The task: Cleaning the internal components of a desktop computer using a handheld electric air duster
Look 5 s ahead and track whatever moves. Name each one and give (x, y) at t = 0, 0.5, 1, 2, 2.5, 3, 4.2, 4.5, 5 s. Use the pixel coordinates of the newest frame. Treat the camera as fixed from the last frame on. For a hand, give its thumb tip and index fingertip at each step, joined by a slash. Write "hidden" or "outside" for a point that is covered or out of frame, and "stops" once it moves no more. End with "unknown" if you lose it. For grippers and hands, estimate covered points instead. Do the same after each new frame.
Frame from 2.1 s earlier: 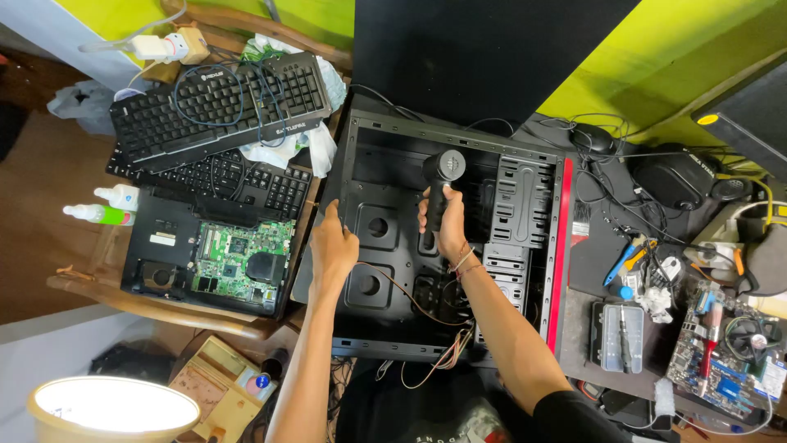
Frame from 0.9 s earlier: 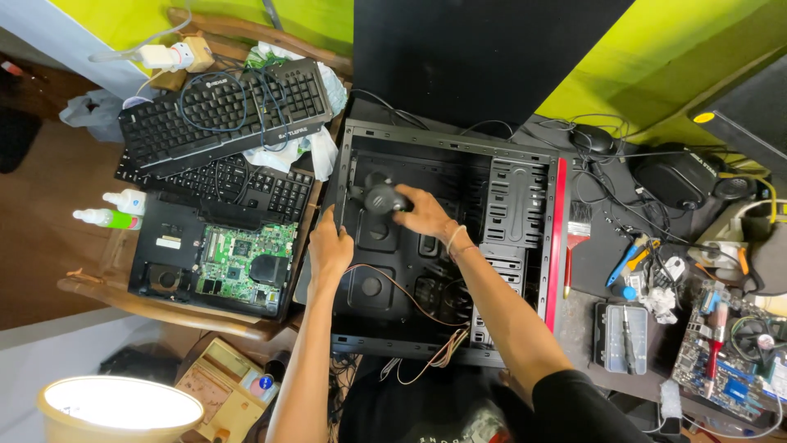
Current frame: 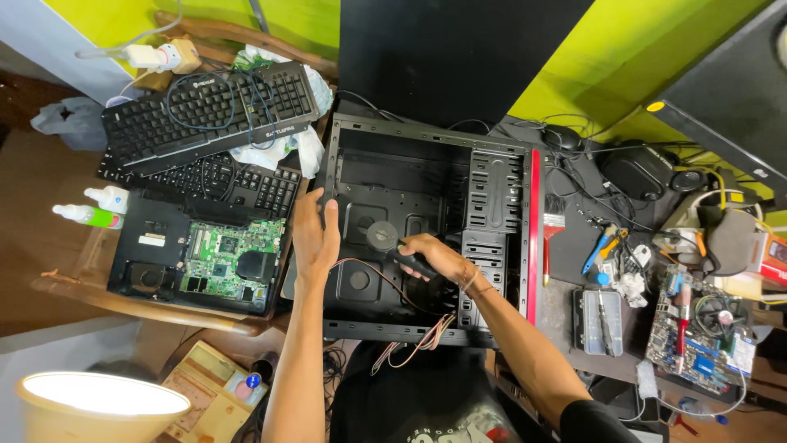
black handheld electric air duster: (391, 244) (461, 261) (475, 283) (497, 282) (497, 279) (500, 271) (493, 279) stops
left hand: (329, 203)/(323, 189) (420, 267)/(414, 251) (431, 272)/(433, 259) (474, 290)/(452, 276) (474, 289)/(453, 280) (478, 291)/(455, 282) (471, 287)/(451, 289) stops
right hand: (400, 250)/(404, 261) (463, 276)/(463, 269) (471, 305)/(488, 286) (511, 303)/(513, 283) (510, 297)/(512, 281) (512, 287)/(509, 275) (506, 301)/(507, 281) stops

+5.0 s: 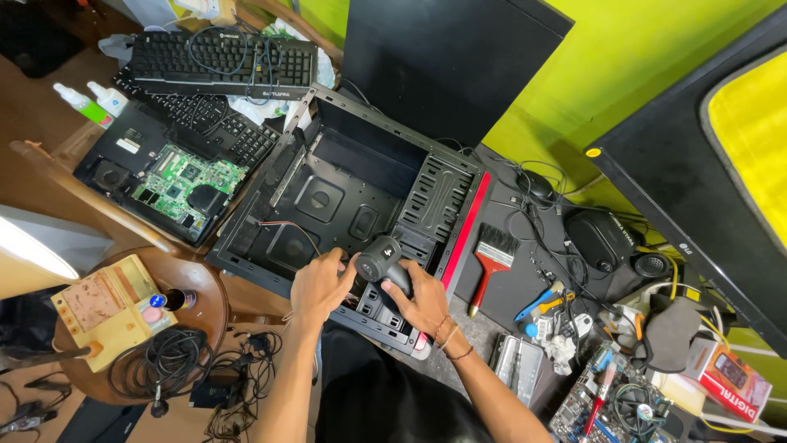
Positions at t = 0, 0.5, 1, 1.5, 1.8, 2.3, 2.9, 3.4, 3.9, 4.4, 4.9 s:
right hand: (384, 285)/(397, 268) (385, 286)/(397, 268) (385, 285)/(396, 267) (385, 285)/(397, 267) (385, 285)/(396, 267) (387, 285)/(397, 269) (387, 287)/(397, 271) (387, 287)/(397, 270) (385, 289)/(395, 273) (382, 297)/(397, 276) (398, 275)/(402, 266)

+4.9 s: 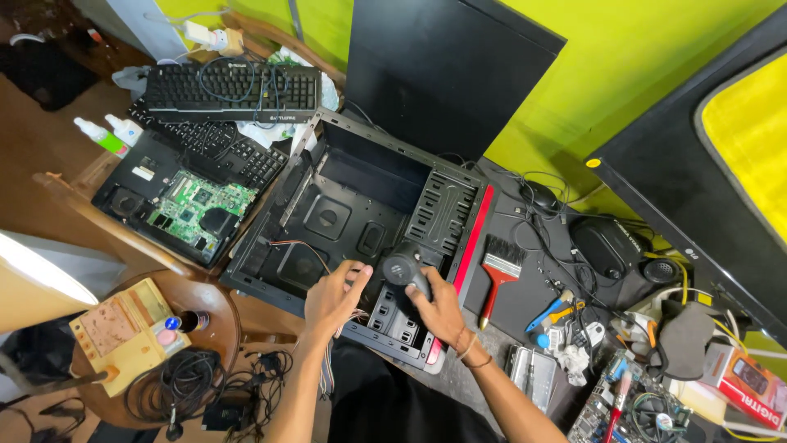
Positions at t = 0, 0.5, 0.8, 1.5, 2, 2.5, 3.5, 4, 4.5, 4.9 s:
black handheld electric air duster: (403, 268) (473, 200) (475, 170) (476, 199) (468, 203) (465, 211) (466, 216) (475, 204) (482, 195) (480, 197)
left hand: (370, 270)/(364, 271) (414, 263)/(400, 240) (414, 264)/(397, 236) (389, 283)/(379, 267) (389, 284)/(380, 268) (388, 285)/(380, 268) (390, 284)/(380, 272) stops
right hand: (409, 288)/(412, 279) (480, 210)/(459, 217) (483, 180)/(461, 191) (482, 207)/(462, 220) (476, 214)/(455, 225) (473, 220)/(454, 231) (470, 228)/(454, 236) (480, 214)/(462, 223) (486, 207)/(466, 216) (485, 208)/(465, 219)

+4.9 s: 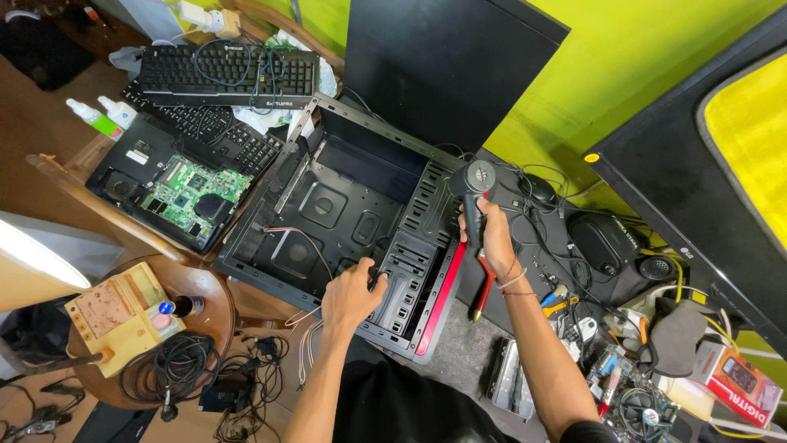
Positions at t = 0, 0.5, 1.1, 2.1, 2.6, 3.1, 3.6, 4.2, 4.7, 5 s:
black handheld electric air duster: (473, 190) (472, 194) (470, 196) (468, 199) (468, 201) (459, 207) (456, 214) (468, 192) (474, 175) (465, 177)
right hand: (478, 201)/(458, 211) (475, 205)/(457, 215) (474, 207)/(456, 219) (471, 208)/(454, 219) (472, 210)/(455, 221) (465, 217)/(449, 229) (456, 222)/(441, 235) (473, 203)/(457, 219) (481, 183)/(461, 200) (471, 185)/(453, 203)

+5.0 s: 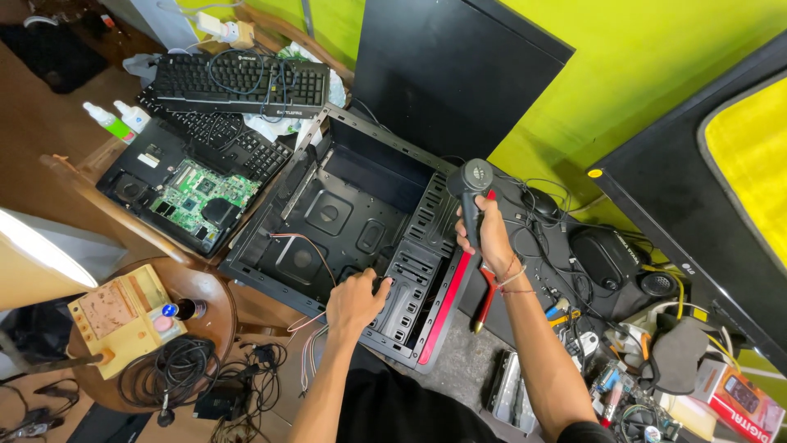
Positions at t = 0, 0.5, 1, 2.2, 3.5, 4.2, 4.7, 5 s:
black handheld electric air duster: (471, 188) (470, 204) (468, 206) (465, 210) (407, 183) (352, 153) (331, 162) (342, 156)
left hand: (386, 281)/(372, 282) (383, 281)/(374, 280) (384, 281)/(373, 282) (385, 280)/(374, 280) (310, 252)/(310, 245) (252, 209)/(242, 192) (232, 204)/(239, 192) (231, 203)/(238, 193)
right hand: (477, 196)/(458, 213) (476, 212)/(459, 228) (474, 215)/(459, 231) (472, 218)/(458, 235) (419, 191)/(404, 204) (363, 159)/(341, 168) (343, 168)/(321, 180) (350, 158)/(334, 171)

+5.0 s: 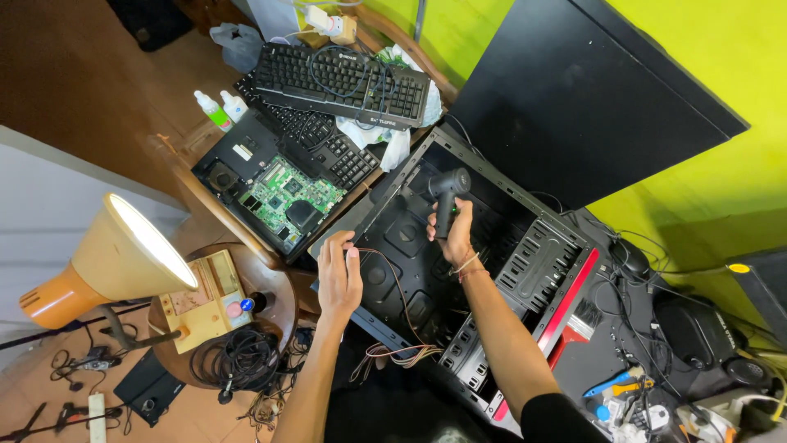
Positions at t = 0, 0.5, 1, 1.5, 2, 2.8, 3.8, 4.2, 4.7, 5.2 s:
black handheld electric air duster: (448, 193) (386, 251) (448, 200) (402, 246) (468, 274) (513, 328) (467, 278) (449, 267) (453, 246) (415, 225)
bundle of thin multicoloured wires: (407, 353) (407, 353) (407, 353) (407, 353) (407, 353) (407, 353) (407, 353) (414, 322) (403, 308) (400, 304)
left hand: (351, 247)/(356, 234) (326, 252)/(340, 239) (328, 254)/(341, 242) (313, 251)/(331, 238) (380, 259)/(393, 252) (468, 285)/(476, 290) (429, 338)/(437, 319) (419, 340)/(415, 339) (404, 287)/(406, 287) (388, 293)/(386, 296)
right hand: (457, 198)/(435, 206) (398, 248)/(382, 268) (434, 202)/(425, 211) (393, 256)/(385, 269) (475, 300)/(484, 296) (532, 361)/(546, 359) (471, 307)/(479, 310) (452, 294)/(460, 296) (451, 267)/(453, 270) (409, 231)/(410, 237)

